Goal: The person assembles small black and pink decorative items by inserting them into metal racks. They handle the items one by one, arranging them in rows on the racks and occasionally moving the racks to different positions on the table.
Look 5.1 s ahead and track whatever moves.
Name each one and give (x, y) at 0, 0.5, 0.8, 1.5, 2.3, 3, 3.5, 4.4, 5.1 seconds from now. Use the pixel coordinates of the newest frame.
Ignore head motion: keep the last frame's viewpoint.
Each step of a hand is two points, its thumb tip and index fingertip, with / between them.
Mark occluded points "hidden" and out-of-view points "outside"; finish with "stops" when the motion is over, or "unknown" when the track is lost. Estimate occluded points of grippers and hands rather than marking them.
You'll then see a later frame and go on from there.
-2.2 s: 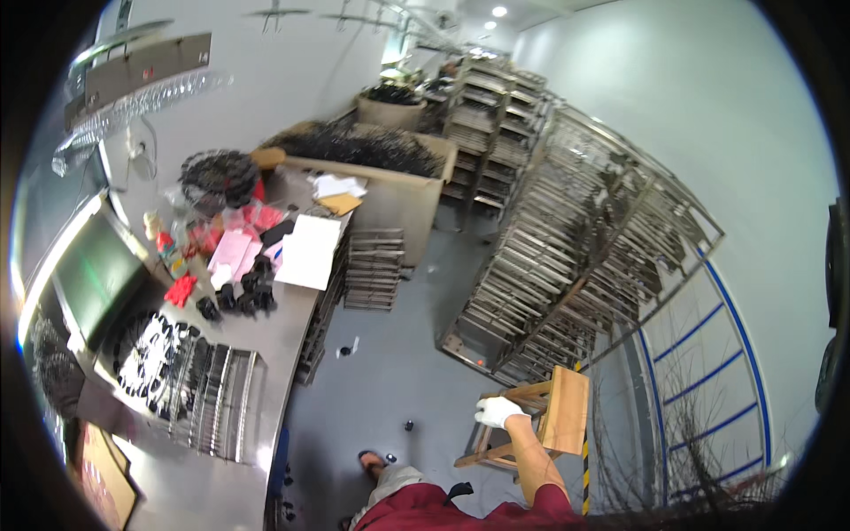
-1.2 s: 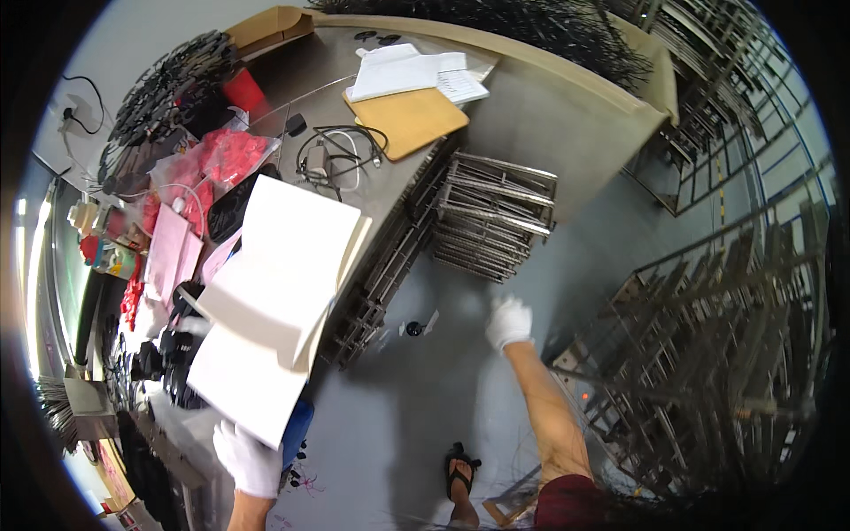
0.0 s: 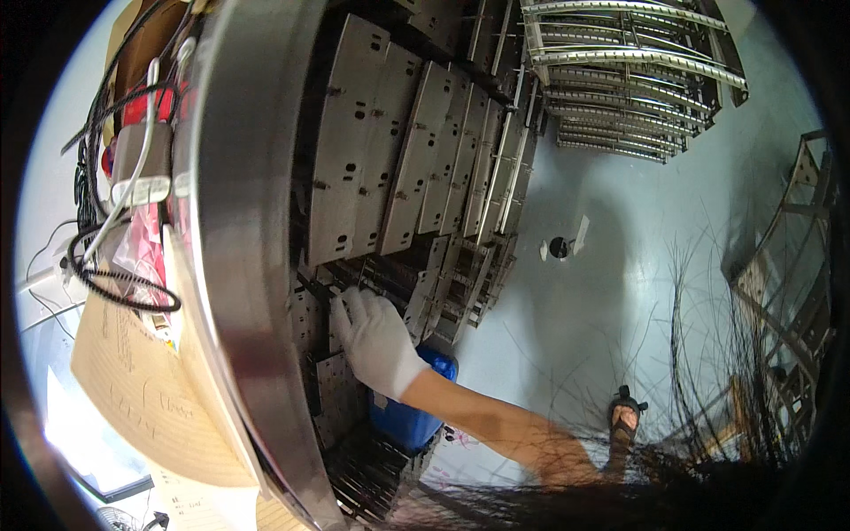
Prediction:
empty slotted metal rack: (339, 332) (433, 481) outside outside outside stops
bunch of pink plastic lens sprues: hidden hidden (255, 479) (255, 479) (253, 491) outside outside outside outside
pink plastic sprue wheel with lenses: hidden hidden hidden hidden hidden (242, 489) outside hidden hidden
left hand: (399, 450)/(365, 434) outside/(368, 523) outside outside (290, 523)/(293, 513) outside outside outside outside
right hand: (349, 328)/(340, 296) (478, 494)/(481, 482) outside (303, 513)/(304, 507) (257, 491)/(260, 491) (246, 494)/(240, 487) outside outside outside

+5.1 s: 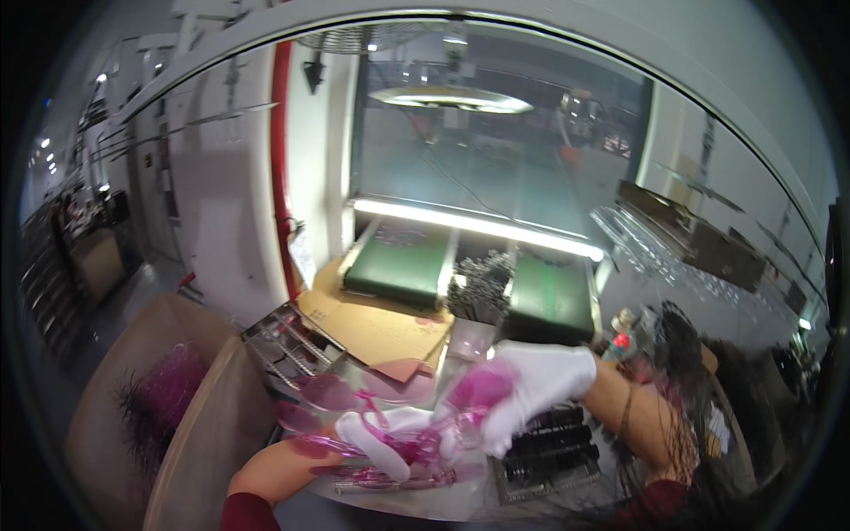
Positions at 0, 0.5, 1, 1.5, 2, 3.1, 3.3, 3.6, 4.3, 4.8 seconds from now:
bunch of pink plastic lens sprues: (392, 435) (359, 475) (282, 414) (275, 438) (306, 448) hidden hidden hidden hidden hidden
stack of pink lenses: (481, 389) (437, 450) (418, 473) (390, 497) (387, 494) (378, 476) (379, 476) (358, 457) (353, 447) (347, 423)
left hand: (407, 473)/(457, 453) (399, 485)/(422, 460) (298, 416)/(282, 395) (285, 445)/(247, 425) (330, 458)/(291, 419) (387, 472)/(379, 449) (385, 485)/(378, 449) (371, 464)/(373, 444) (366, 464)/(364, 442) (333, 461)/(331, 447)
right hand: (478, 438)/(450, 425) (429, 477)/(416, 442) (399, 473)/(390, 478) (375, 486)/(372, 467) (384, 489)/(380, 470) (368, 492)/(367, 459) (384, 483)/(370, 464) (380, 472)/(352, 432) (367, 487)/(345, 451) (353, 444)/(341, 424)

